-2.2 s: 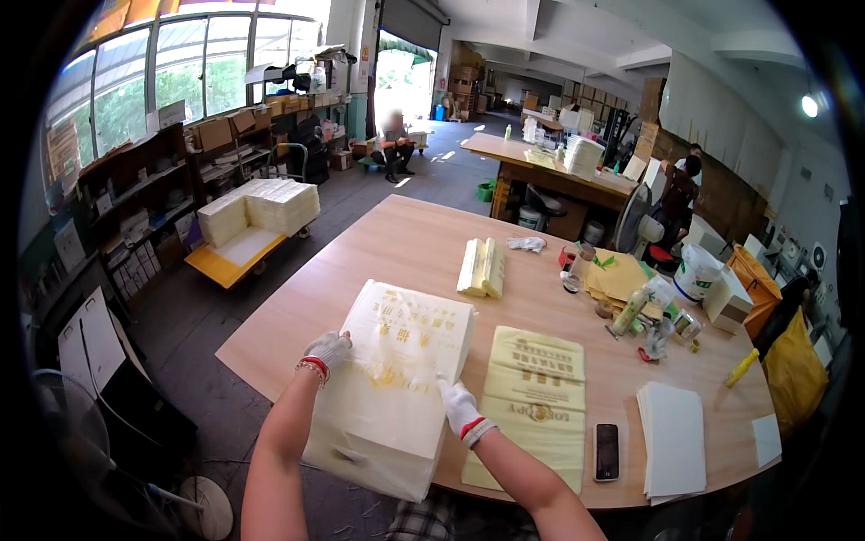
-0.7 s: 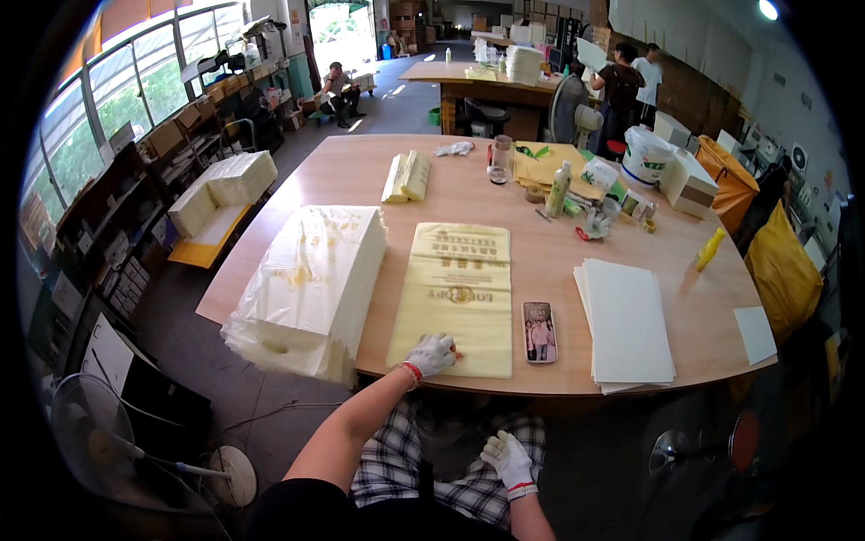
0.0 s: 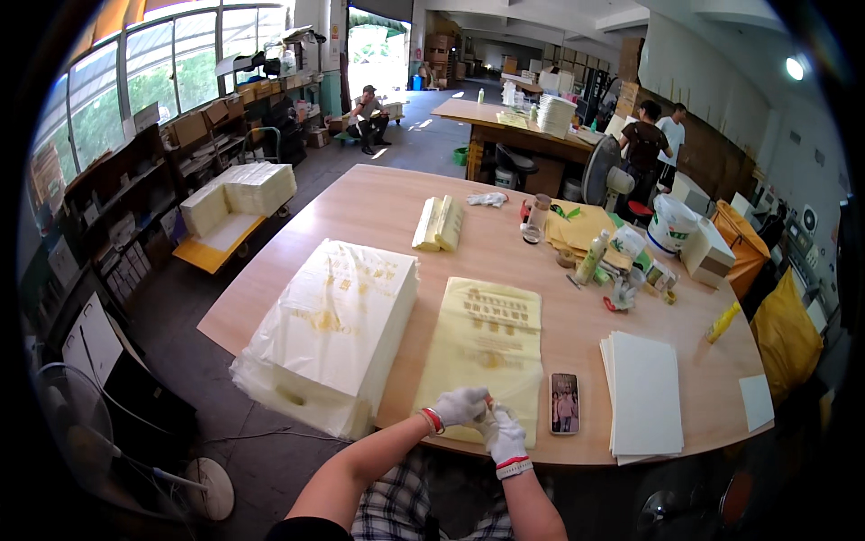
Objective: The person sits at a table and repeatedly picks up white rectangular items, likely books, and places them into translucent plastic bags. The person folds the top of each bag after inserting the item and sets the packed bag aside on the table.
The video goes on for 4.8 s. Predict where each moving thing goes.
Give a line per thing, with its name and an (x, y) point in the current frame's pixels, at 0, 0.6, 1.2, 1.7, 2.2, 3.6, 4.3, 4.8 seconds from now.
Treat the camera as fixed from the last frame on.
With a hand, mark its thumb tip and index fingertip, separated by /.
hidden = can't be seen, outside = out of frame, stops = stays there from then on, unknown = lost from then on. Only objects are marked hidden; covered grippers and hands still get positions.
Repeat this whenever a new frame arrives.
translucent printed plastic bag: (484, 357) (490, 353) (481, 376) (484, 378) (484, 378) (478, 388) (454, 491) (466, 456)
white rectangular sheet: (645, 394) (645, 394) (646, 394) (645, 406) (577, 466) (459, 477) (456, 488) (465, 448)
left hand: (482, 394)/(481, 395) (503, 375)/(512, 354) (481, 424)/(494, 402) (561, 471)/(566, 469) (533, 506)/(542, 469) (415, 459)/(404, 427) outside (422, 518)/(424, 517)
right hand: (493, 414)/(491, 410) (463, 403)/(475, 382) (601, 451)/(634, 422) (617, 445)/(622, 442) (571, 495)/(566, 485) (525, 480)/(542, 443) outside (515, 521)/(509, 511)

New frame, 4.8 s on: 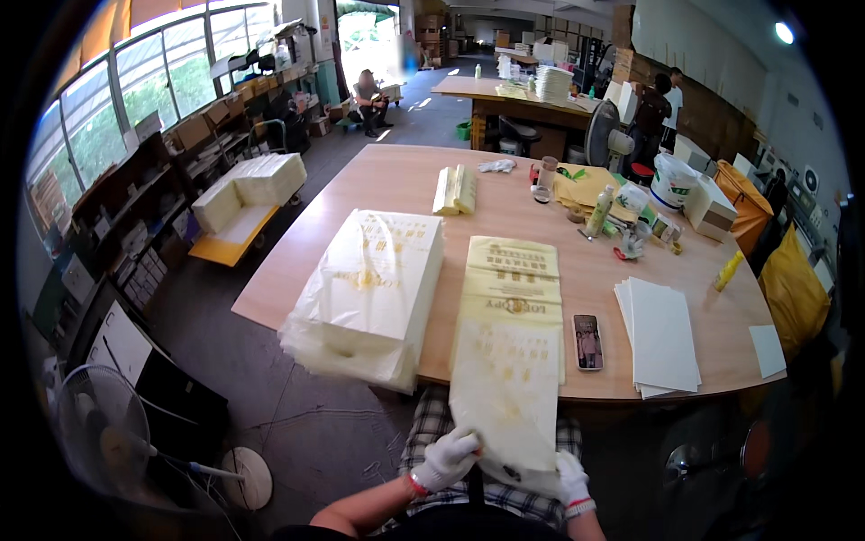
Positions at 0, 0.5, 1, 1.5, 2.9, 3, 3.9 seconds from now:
translucent printed plastic bag: (506, 395) (358, 284) (366, 284) stops
white rectangular sheet: (506, 385) (361, 270) hidden hidden hidden hidden hidden
translucent printed plastic bag: (514, 287) (514, 287) (514, 287) (525, 303) (529, 306) (529, 307) (517, 320)
white rectangular sheet: (664, 334) (664, 334) (664, 334) (664, 334) (662, 335) (662, 335) (609, 383)
left hand: (473, 455)/(475, 453) (295, 316)/(301, 319) (440, 420)/(442, 416) (508, 366)/(502, 365) (505, 339)/(513, 311) (512, 345)/(520, 320) (573, 450)/(583, 414)
right hand: (555, 461)/(547, 453) (403, 358)/(398, 358) (493, 439)/(486, 439) (516, 440)/(506, 438) (624, 385)/(651, 358) (628, 381)/(652, 357) (597, 421)/(595, 409)

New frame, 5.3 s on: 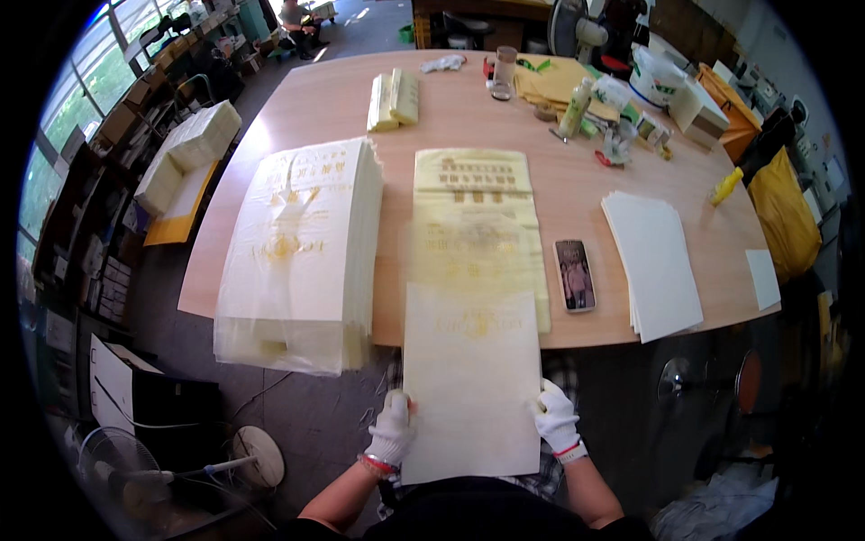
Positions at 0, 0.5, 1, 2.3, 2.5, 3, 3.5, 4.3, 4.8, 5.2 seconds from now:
translucent printed plastic bag: (473, 318) (480, 362) (472, 371) (285, 246) (298, 242) (289, 244) stops
white rectangular sheet: (472, 381) (481, 348) (474, 359) (277, 232) (291, 229) hidden hidden hidden hidden hidden
translucent printed plastic bag: (474, 196) (474, 196) (474, 196) (474, 196) (474, 196) (479, 239) (476, 238) (477, 243) (508, 264) (510, 267)
white rectangular sheet: (654, 264) (654, 264) (654, 264) (654, 264) (654, 264) (654, 264) (654, 264) (654, 264) (662, 268) (667, 277)
left hand: (412, 415)/(406, 404) (409, 455)/(409, 450) (413, 457)/(415, 457) (224, 311)/(228, 309) (227, 330)/(230, 327) (475, 333)/(471, 323) (477, 300)/(472, 295) (487, 267)/(488, 244) (488, 349)/(496, 329) (595, 353)/(599, 350)
right hand: (530, 401)/(538, 404) (535, 456)/(545, 464) (512, 418)/(508, 402) (351, 345)/(349, 339) (352, 342)/(347, 346) (488, 402)/(480, 402) (492, 316)/(483, 310) (463, 329)/(472, 305) (632, 334)/(658, 307) (632, 333)/(630, 328)

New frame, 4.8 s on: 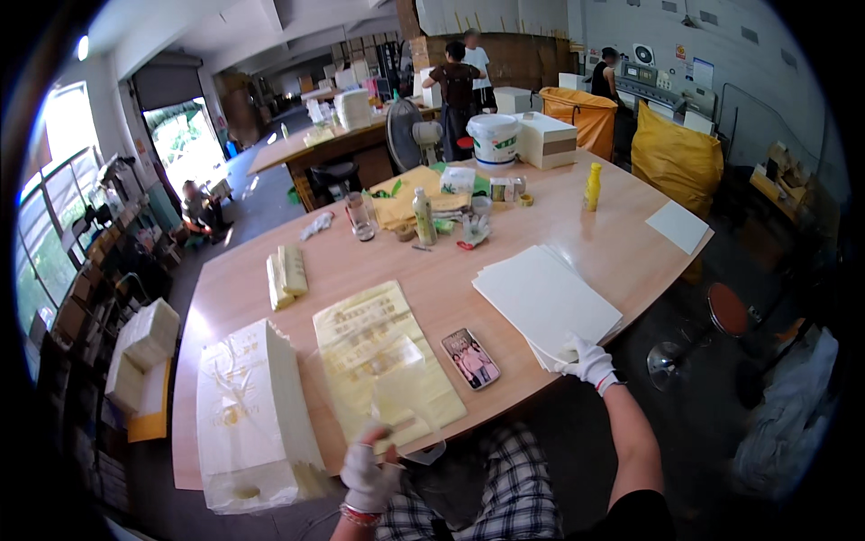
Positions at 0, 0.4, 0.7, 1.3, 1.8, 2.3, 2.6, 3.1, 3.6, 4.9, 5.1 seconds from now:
translucent printed plastic bag: (388, 379) (388, 380) (388, 380) (360, 386) (393, 382) (382, 377) (395, 419) (420, 493) (407, 465) (236, 418) (236, 418)
white rectangular sheet: (549, 303) (549, 309) (528, 404) (512, 393) (434, 436) (424, 452) (420, 480) (415, 490) (401, 457) hidden hidden
translucent printed plastic bag: hidden hidden hidden hidden hidden hidden (350, 373) (350, 373) (350, 373) (384, 365) (385, 367)
left hand: (395, 446)/(387, 430) (517, 408)/(524, 402) (489, 437)/(489, 418) (413, 419)/(385, 392) (451, 438)/(441, 411) (375, 447)/(352, 429) (378, 503)/(356, 488) outside (399, 536)/(400, 534) (408, 433)/(400, 430) (411, 423)/(404, 423)
right hand: (558, 369)/(570, 334) (550, 371)/(548, 368) (565, 414)/(561, 407) (523, 449)/(524, 430) (472, 429)/(484, 406) (478, 412)/(473, 383) (496, 472)/(486, 434) outside/(509, 533) (505, 480)/(503, 469) (476, 486)/(472, 487) (469, 489)/(464, 490)

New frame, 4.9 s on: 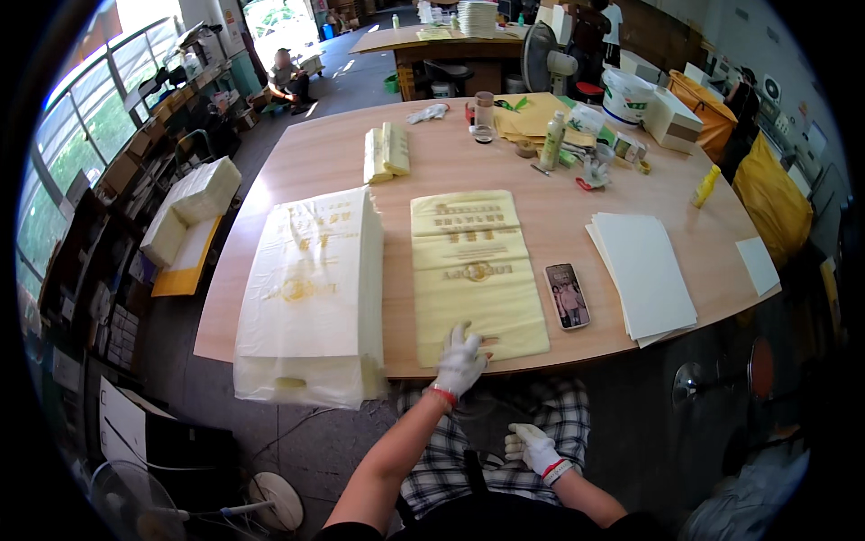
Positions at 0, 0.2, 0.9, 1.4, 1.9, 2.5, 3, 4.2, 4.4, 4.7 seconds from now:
translucent printed plastic bag: (476, 275) (472, 276) (475, 279) (464, 281) (474, 277) (484, 278) (484, 278) (472, 279) (473, 283) (480, 328)
white rectangular sheet: (643, 273) (643, 273) (643, 273) (643, 273) (651, 275) (659, 273) (611, 352) (475, 337) (475, 367) (483, 400)
left hand: (481, 353)/(474, 347) (483, 343)/(475, 341) (446, 263)/(453, 267) (485, 295)/(483, 272) (461, 361)/(463, 335) (596, 366)/(598, 361) (563, 396)/(560, 364) (477, 350)/(485, 329) (425, 343)/(424, 323) (426, 411)/(424, 399)
right hand: (518, 428)/(510, 428) (511, 429)/(503, 428) (515, 347)/(519, 341) (463, 343)/(466, 328) (622, 340)/(647, 308) (640, 318)/(641, 317) (609, 384)/(602, 371) (533, 335)/(543, 311) (540, 342)/(547, 308) (545, 403)/(555, 361)

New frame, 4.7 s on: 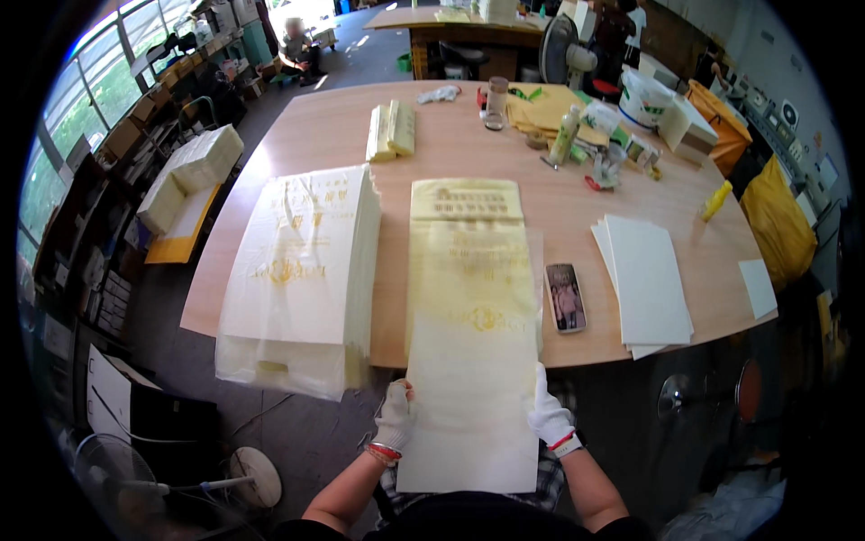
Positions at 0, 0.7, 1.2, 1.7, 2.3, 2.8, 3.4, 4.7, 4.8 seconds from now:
translucent printed plastic bag: (473, 322) (468, 382) (433, 341) (291, 276) (293, 265) stops
white rectangular sheet: (469, 399) (472, 379) (417, 357) (277, 266) hidden hidden hidden hidden hidden
translucent printed plastic bag: (466, 223) (466, 223) (466, 223) (466, 223) (471, 266) (475, 261) (471, 261) (511, 286) (511, 286)
white rectangular sheet: (647, 280) (647, 280) (647, 280) (647, 280) (647, 280) (647, 280) (647, 280) (580, 351) (587, 354)
left hand: (409, 402)/(409, 389) (394, 472)/(398, 466) (409, 446)/(411, 449) (248, 358)/(249, 358) (476, 334)/(470, 328) (469, 312)/(466, 309) (484, 273)/(488, 259) (567, 406)/(568, 373) (562, 416)/(562, 379)
right hand: (531, 404)/(546, 363) (529, 463)/(529, 444) (489, 409)/(470, 389) (373, 373)/(368, 370) (504, 415)/(493, 414) (489, 321)/(480, 317) (459, 312)/(476, 296) (629, 393)/(620, 384) (624, 394)/(614, 382)

